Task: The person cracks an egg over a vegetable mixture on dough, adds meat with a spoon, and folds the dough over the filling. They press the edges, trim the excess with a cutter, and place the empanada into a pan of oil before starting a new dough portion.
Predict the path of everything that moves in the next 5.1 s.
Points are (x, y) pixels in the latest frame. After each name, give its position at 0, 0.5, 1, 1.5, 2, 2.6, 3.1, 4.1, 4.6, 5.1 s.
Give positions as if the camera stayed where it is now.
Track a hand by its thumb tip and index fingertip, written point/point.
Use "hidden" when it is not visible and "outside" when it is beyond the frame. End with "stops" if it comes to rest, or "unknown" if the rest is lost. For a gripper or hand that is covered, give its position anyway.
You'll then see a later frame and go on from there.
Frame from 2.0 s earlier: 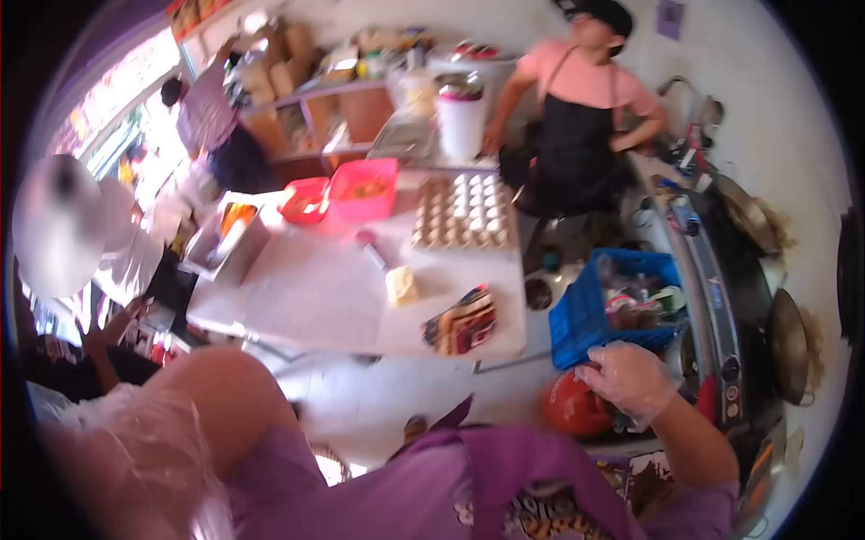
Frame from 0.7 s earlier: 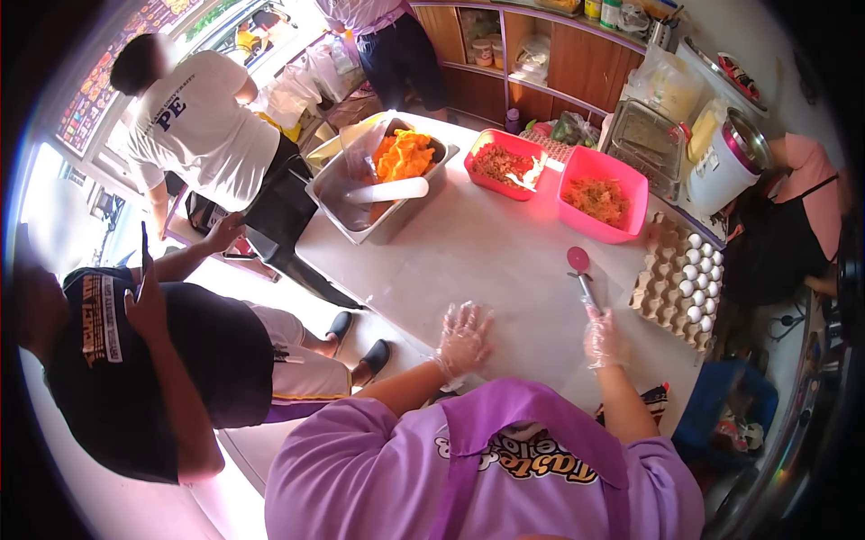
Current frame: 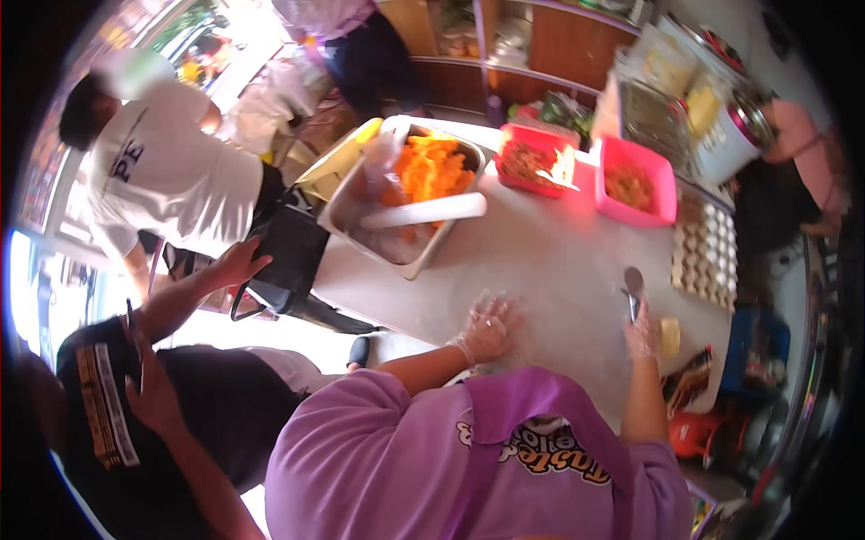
pizza cutter with metal handle: (634, 293) (632, 296) (631, 292) (661, 315) (663, 328) stops
white rolling pin: (424, 212) (424, 212) (424, 212) (424, 212) (424, 212) (424, 212) (424, 212) (442, 213) (306, 167) (310, 185)
clear plastic sheet: (383, 165) (383, 165) (383, 165) (383, 165) (383, 165) (383, 165) (383, 165) (406, 176) (383, 153) (384, 156)
portion of orange dough: hidden hidden hidden hidden hidden (443, 156) (485, 177) (525, 288) stops
left hand: (516, 342)/(521, 313) (508, 343)/(515, 314) (507, 337)/(504, 306) (502, 315)/(504, 291) (535, 308)/(528, 276) (447, 164)/(431, 132) (462, 173)/(469, 169) (414, 215)/(407, 203) (329, 164)/(322, 163) (329, 176)/(324, 178)
right hand: (629, 318)/(644, 292) (646, 334)/(657, 316) (649, 305)/(660, 286) (650, 336)/(662, 315) (577, 338)/(577, 314) (571, 335)/(570, 311) (551, 239)/(549, 220) (511, 249)/(520, 232) (424, 233)/(429, 235) (360, 200)/(361, 182)

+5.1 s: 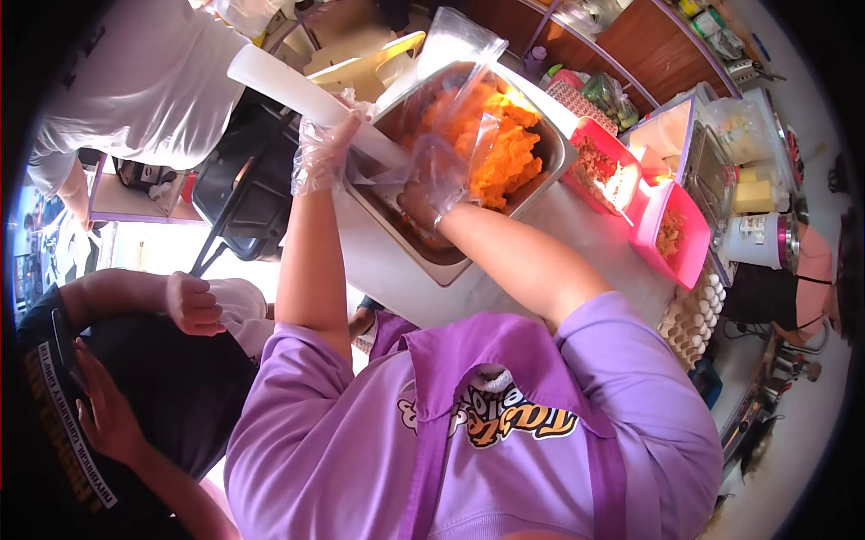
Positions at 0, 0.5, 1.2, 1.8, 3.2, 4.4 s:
white rolling pin: (322, 109) (325, 113) (337, 109) (335, 118) stops
right hand: (404, 164)/(406, 131) (492, 208)/(486, 204) (489, 198)/(490, 198) (492, 205)/(490, 201) (464, 206)/(466, 205) (510, 245)/(512, 223)

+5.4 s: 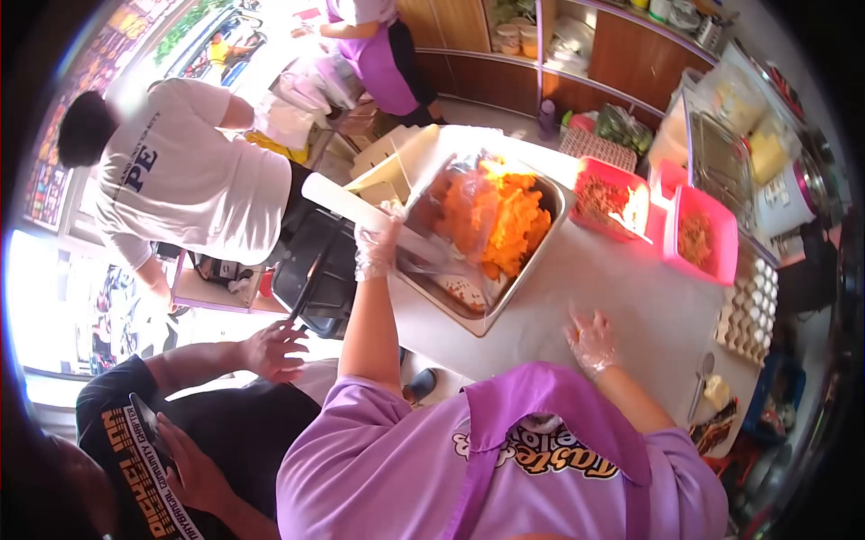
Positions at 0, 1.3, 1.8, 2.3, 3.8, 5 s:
clear plastic sheet: (457, 202) (475, 199) (471, 196) (462, 190) stops
right hand: (569, 333)/(576, 306) (449, 256)/(455, 252) (460, 265)/(461, 258) (490, 294)/(484, 279) (606, 321)/(609, 312) (570, 337)/(589, 301)

